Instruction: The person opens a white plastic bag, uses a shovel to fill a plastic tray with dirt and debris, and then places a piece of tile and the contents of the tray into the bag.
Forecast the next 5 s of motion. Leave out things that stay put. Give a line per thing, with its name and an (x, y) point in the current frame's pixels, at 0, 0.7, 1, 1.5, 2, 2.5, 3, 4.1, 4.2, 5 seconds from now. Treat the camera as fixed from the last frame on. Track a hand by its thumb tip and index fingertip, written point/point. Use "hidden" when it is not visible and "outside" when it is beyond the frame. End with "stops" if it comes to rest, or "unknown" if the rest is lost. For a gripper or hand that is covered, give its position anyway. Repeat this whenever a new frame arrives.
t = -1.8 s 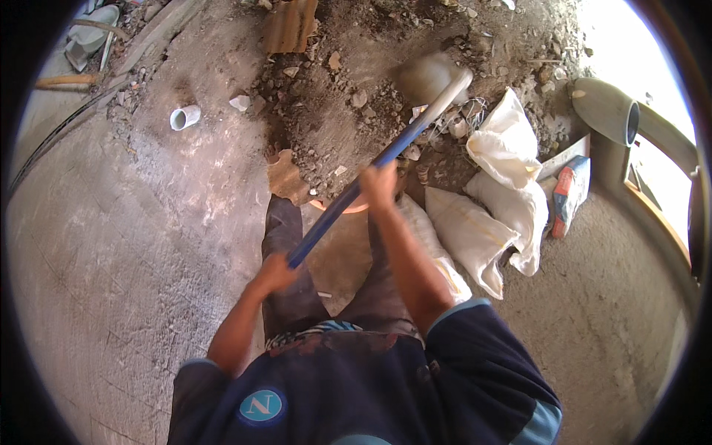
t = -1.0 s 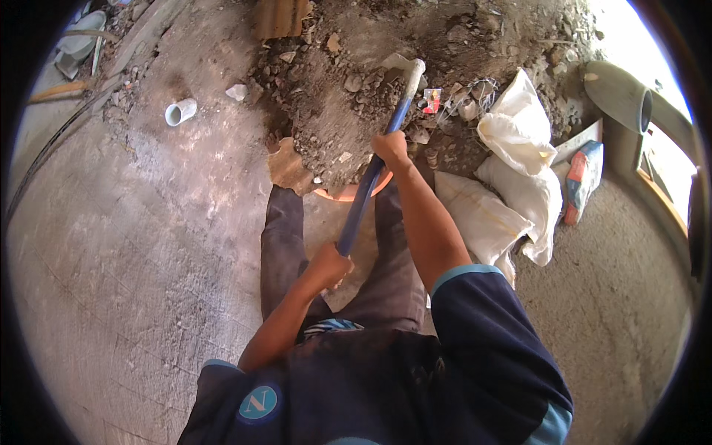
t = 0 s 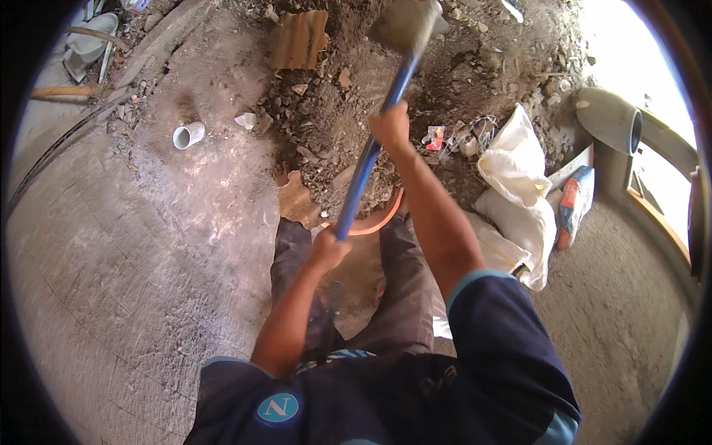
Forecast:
hoe with blue handle: (392, 102) (364, 167) (364, 205) (357, 240) (403, 128) (383, 197) (361, 240) (397, 69) stops
brown corrugated tile piece: (296, 200) (296, 200) (296, 200) (296, 200) (296, 200) (296, 200) (296, 200) (296, 200) (296, 200) (311, 199)
left hand: (349, 246)/(344, 238) (370, 303)/(365, 299) (310, 350)/(307, 347) (277, 371)/(276, 361) (403, 252)/(398, 247) (349, 326)/(345, 324) (292, 374)/(288, 360) (339, 141)/(313, 132) (315, 171)/(298, 168) (312, 214)/(304, 211)
right hand: (375, 117)/(393, 111) (353, 169)/(369, 159) (339, 226)/(356, 219) (323, 275)/(339, 267) (402, 120)/(415, 118) (375, 205)/(388, 204) (338, 266)/(354, 259) (407, 283)/(425, 280) (409, 281)/(427, 278) (403, 280)/(421, 280)

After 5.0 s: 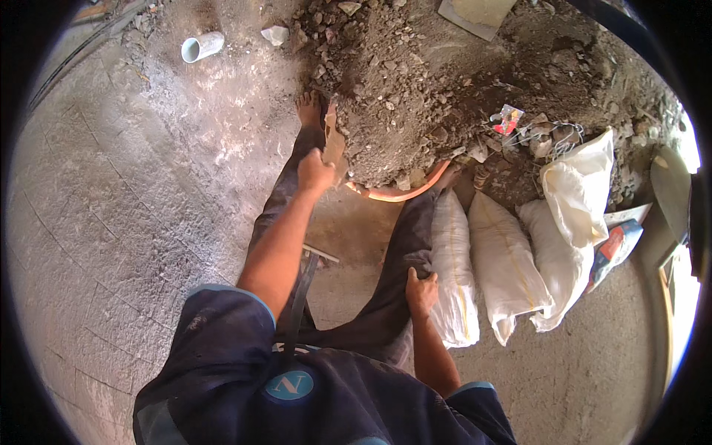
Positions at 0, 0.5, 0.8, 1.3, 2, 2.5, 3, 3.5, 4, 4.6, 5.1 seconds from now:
brown corrugated tile piece: (334, 145) (354, 196) (352, 191) (420, 195) (456, 203) (466, 243) (506, 246) (519, 274) (496, 266) (499, 301) (496, 283)
left hand: (330, 163)/(321, 157) (336, 219)/(325, 209) (303, 232)/(298, 208) (346, 222)/(352, 189) (396, 231)/(421, 198) (410, 270)/(432, 241) (462, 285)/(476, 249) (517, 276)/(511, 224) (494, 255)/(490, 218) (500, 257)/(498, 226) (492, 229)/(493, 201)
right hand: (412, 270)/(432, 275) (418, 269)/(434, 273) (428, 247)/(437, 243) (469, 185)/(451, 170) (446, 181)/(460, 176) (454, 221)/(456, 214) (478, 234)/(476, 227) (494, 248)/(506, 231) (485, 237)/(495, 214) (525, 261)/(495, 233) (492, 263)/(494, 229)

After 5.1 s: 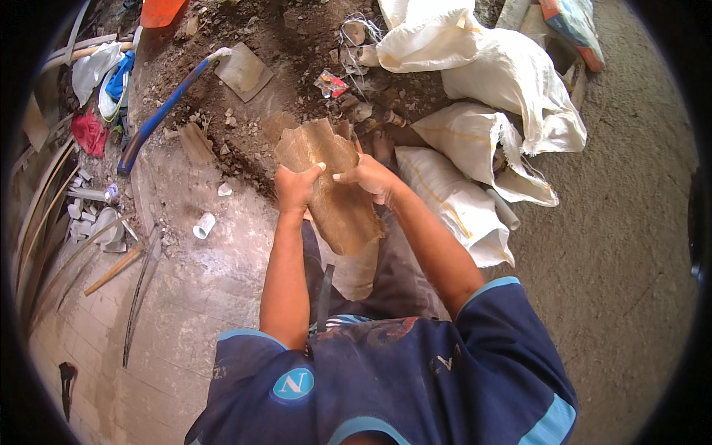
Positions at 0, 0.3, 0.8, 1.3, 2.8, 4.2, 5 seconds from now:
brown corrugated tile piece: (332, 189) (332, 180) (318, 191) (329, 174) (402, 169) (467, 200) (492, 199)
white woven sack: (427, 36) (427, 36) (427, 36) (427, 36) (427, 36) (433, 18) (433, 71)
left hand: (320, 165)/(308, 153) (318, 174)/(309, 166) (316, 188)/(313, 180) (332, 184)/(324, 182) (401, 187)/(386, 168) (421, 40)/(400, 16) (425, 65)/(418, 57)
right hand: (337, 179)/(332, 160) (341, 163)/(341, 149) (324, 182)/(331, 164) (342, 171)/(348, 151) (395, 181)/(402, 163) (469, 216)/(461, 192) (491, 230)/(481, 186)

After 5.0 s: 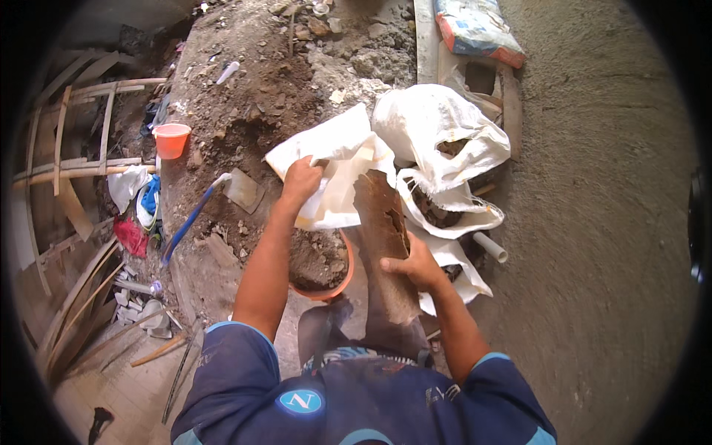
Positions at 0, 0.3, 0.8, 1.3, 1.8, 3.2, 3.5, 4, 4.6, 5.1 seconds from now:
brown corrugated tile piece: (386, 243) (372, 294) (364, 348) (407, 363) (359, 377) (379, 340) (373, 338) (369, 326) (367, 317) (377, 327)
white woven sack: (332, 167) (317, 251) (242, 301) (291, 304) (254, 337) (287, 351) (292, 351) (318, 351) (329, 374) (319, 378)
left hand: (319, 167)/(319, 161) (282, 232)/(283, 221) (292, 313)/(282, 287) (246, 283)/(250, 274) (262, 338)/(275, 312) (293, 354)/(297, 334) (284, 357)/(298, 335) (269, 346)/(290, 326) (325, 388)/(345, 376) (344, 397)/(356, 385)
right hand: (381, 266)/(384, 236) (357, 305)/(362, 278) (326, 352)/(337, 320) (384, 376)/(401, 331) (367, 398)/(347, 360) (345, 348)/(349, 308) (344, 341)/(355, 305) (343, 330)/(355, 285) (342, 299)/(347, 271) (336, 304)/(349, 273)

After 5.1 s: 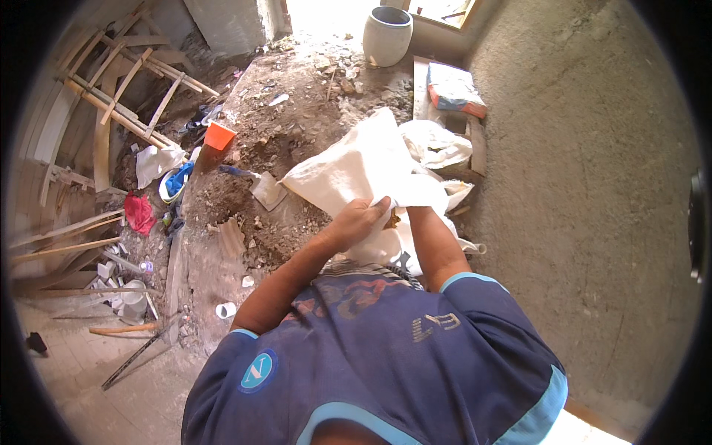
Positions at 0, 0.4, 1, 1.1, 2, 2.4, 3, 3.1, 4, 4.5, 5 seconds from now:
brown corrugated tile piece: (393, 220) (382, 198) hidden hidden (359, 173) (341, 167) (283, 219) (277, 218) (205, 145) (318, 289) (281, 262)
white woven sack: (367, 178) (386, 174) (399, 169) (395, 168) (363, 144) (337, 170) (293, 229) (288, 225) (211, 151) (316, 281) (285, 256)
left hand: (384, 196)/(388, 210) (366, 221)/(361, 199) (390, 227)/(393, 208) (397, 228)/(400, 210) (336, 154)/(347, 151) (296, 147)/(297, 149) (263, 203)/(266, 199) (252, 206)/(249, 197) (131, 161)/(142, 148) (290, 298)/(288, 293) (244, 233)/(261, 232)
right hand: (369, 180)/(377, 172) (376, 148)/(379, 146) (352, 170)/(362, 155) (354, 166)/(366, 151) (361, 144)/(374, 129) (354, 182)/(355, 165) (321, 214)/(328, 189) (319, 180)/(322, 176) (267, 100)/(285, 89) (347, 238)/(346, 251) (306, 244)/(307, 212)

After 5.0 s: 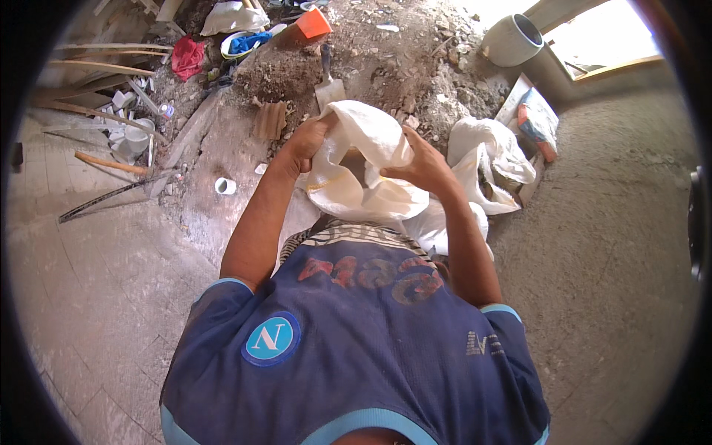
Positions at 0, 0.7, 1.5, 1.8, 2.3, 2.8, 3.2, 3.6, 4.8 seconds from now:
brown corrugated tile piece: (354, 165) hidden hidden (393, 209) (387, 211) hidden hidden hidden (409, 152)
white woven sack: (362, 161) (394, 189) (394, 207) (390, 204) (381, 200) (378, 198) (372, 202) (373, 206) (403, 158)
left hand: (340, 113)/(352, 124) (358, 193)/(363, 182) (366, 221)/(367, 207) (372, 194)/(370, 193) (359, 191)/(358, 194) (348, 184)/(351, 193) (343, 189)/(345, 194) (345, 190)/(347, 196) (370, 170)/(366, 155)
right hand: (390, 162)/(406, 135) (419, 219)/(423, 204) (419, 224)/(429, 226) (420, 193)/(419, 206) (405, 198)/(406, 211) (394, 198)/(394, 209) (386, 203)/(389, 215) (383, 206)/(387, 221) (424, 128)/(423, 146)

